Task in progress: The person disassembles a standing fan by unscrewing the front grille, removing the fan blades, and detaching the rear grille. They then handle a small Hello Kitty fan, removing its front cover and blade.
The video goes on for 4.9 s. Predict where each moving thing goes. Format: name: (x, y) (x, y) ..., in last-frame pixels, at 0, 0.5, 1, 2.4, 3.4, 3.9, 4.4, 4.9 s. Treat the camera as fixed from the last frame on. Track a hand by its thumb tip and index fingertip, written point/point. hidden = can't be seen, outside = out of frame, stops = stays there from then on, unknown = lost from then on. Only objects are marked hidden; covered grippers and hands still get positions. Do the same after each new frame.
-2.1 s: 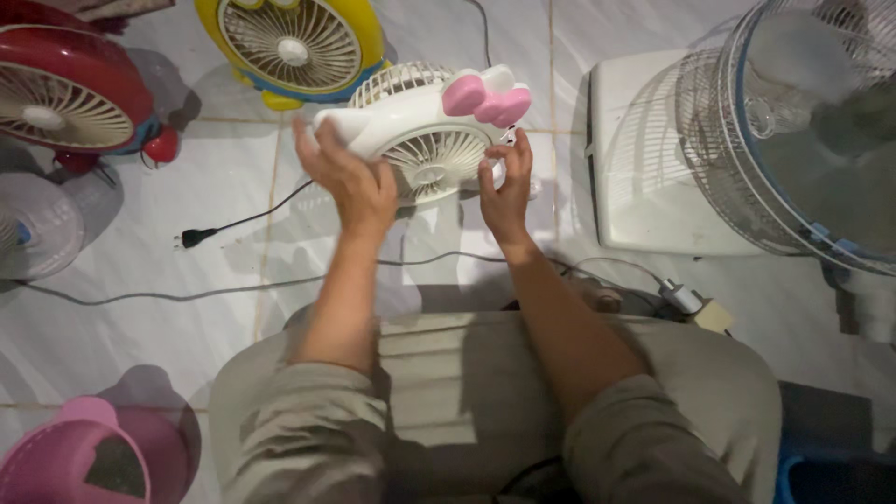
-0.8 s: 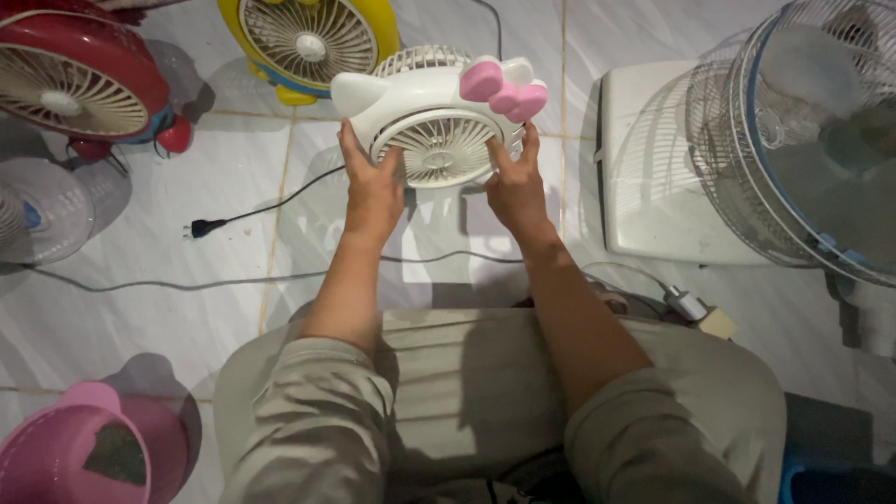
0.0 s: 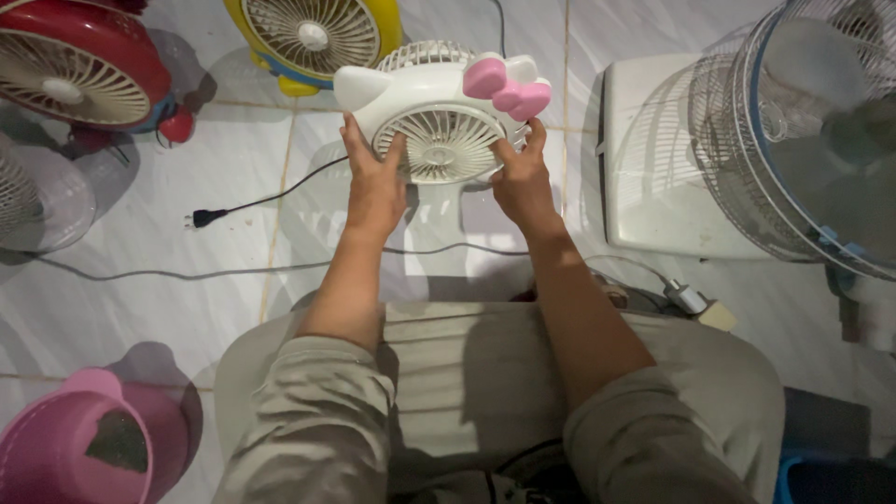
white Hello Kitty fan with pink bow: (438, 111) (437, 110) (439, 112) (444, 118) (446, 132) (454, 126) (457, 149) (471, 151)
small round white front grille: (440, 146) (438, 145) (441, 147) (447, 154) (448, 165) (459, 159) (477, 172) (487, 175)
left hand: (392, 178)/(401, 136) (391, 171)/(392, 148) (390, 175)/(390, 141) (400, 168)/(362, 141) (395, 189)/(400, 167) (414, 205)/(411, 159) (427, 157)/(418, 118) (443, 165)/(446, 121)
right hand: (505, 171)/(493, 142) (507, 170)/(492, 142) (508, 173)/(490, 144) (506, 182)/(495, 151) (512, 187)/(499, 161) (479, 197)/(503, 158) (504, 178)/(519, 162) (479, 183)/(527, 161)

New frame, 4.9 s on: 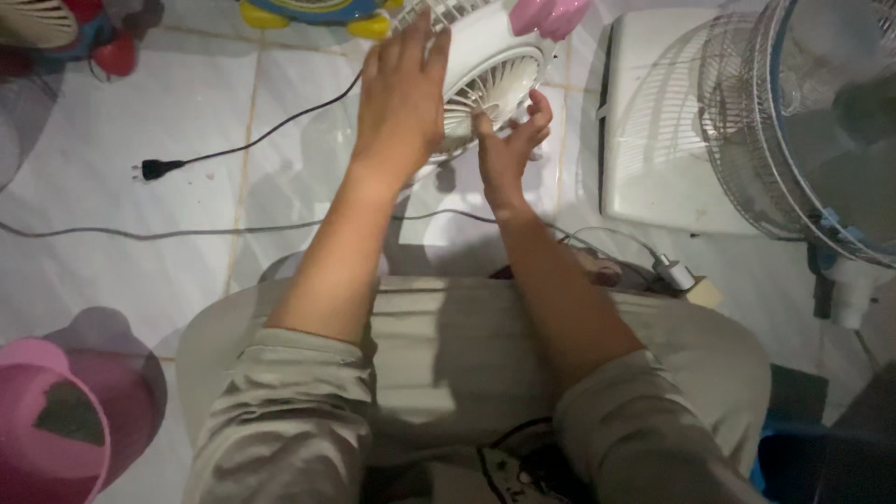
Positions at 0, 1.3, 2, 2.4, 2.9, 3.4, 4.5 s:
white Hello Kitty fan with pink bow: (469, 67) (458, 51) (467, 49) (466, 44) (473, 47) (475, 45) (467, 40)
left hand: (436, 85)/(440, 27) (427, 89)/(467, 15) (456, 116)/(469, 72) (459, 115)/(460, 54) (454, 101)/(464, 59) (452, 95)/(467, 54) (458, 73)/(458, 49)
right hand: (476, 111)/(533, 86) (451, 125)/(491, 92) (466, 118)/(489, 87) (511, 106)/(523, 75) (528, 99)/(536, 98) (527, 95)/(568, 67) (522, 109)/(536, 101)

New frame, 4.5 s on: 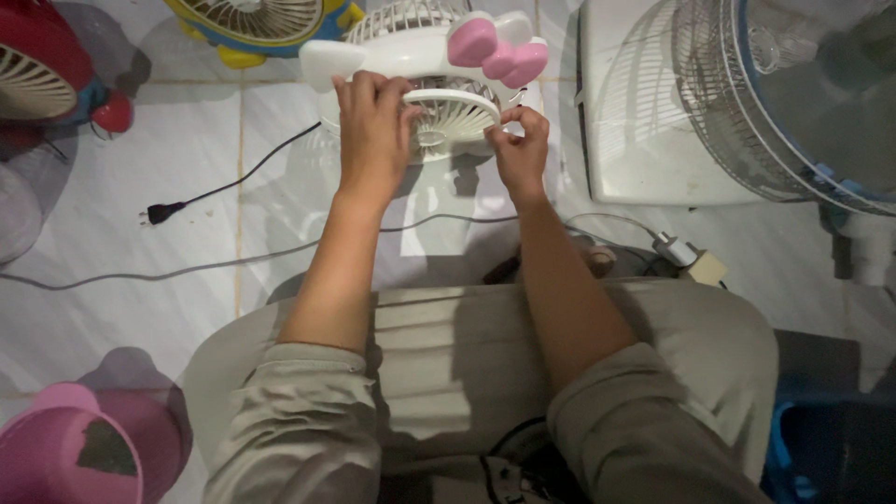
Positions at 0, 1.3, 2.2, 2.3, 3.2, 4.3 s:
white Hello Kitty fan with pink bow: (420, 77) (419, 72) (419, 72) (419, 72) (399, 84) (404, 116)
small round white front grille: (440, 123) (417, 118) (443, 130) (484, 157) (556, 49) (587, 102)
left hand: (414, 109)/(410, 87) (367, 119)/(370, 125) (351, 128)/(346, 134) (324, 104)/(302, 86) (343, 100)/(338, 51) (495, 129)/(494, 91)
right hand: (491, 130)/(502, 121) (491, 123)/(500, 122) (526, 133)/(527, 124) (563, 129)/(562, 120) (576, 89)/(581, 97) (681, 152)/(663, 122)

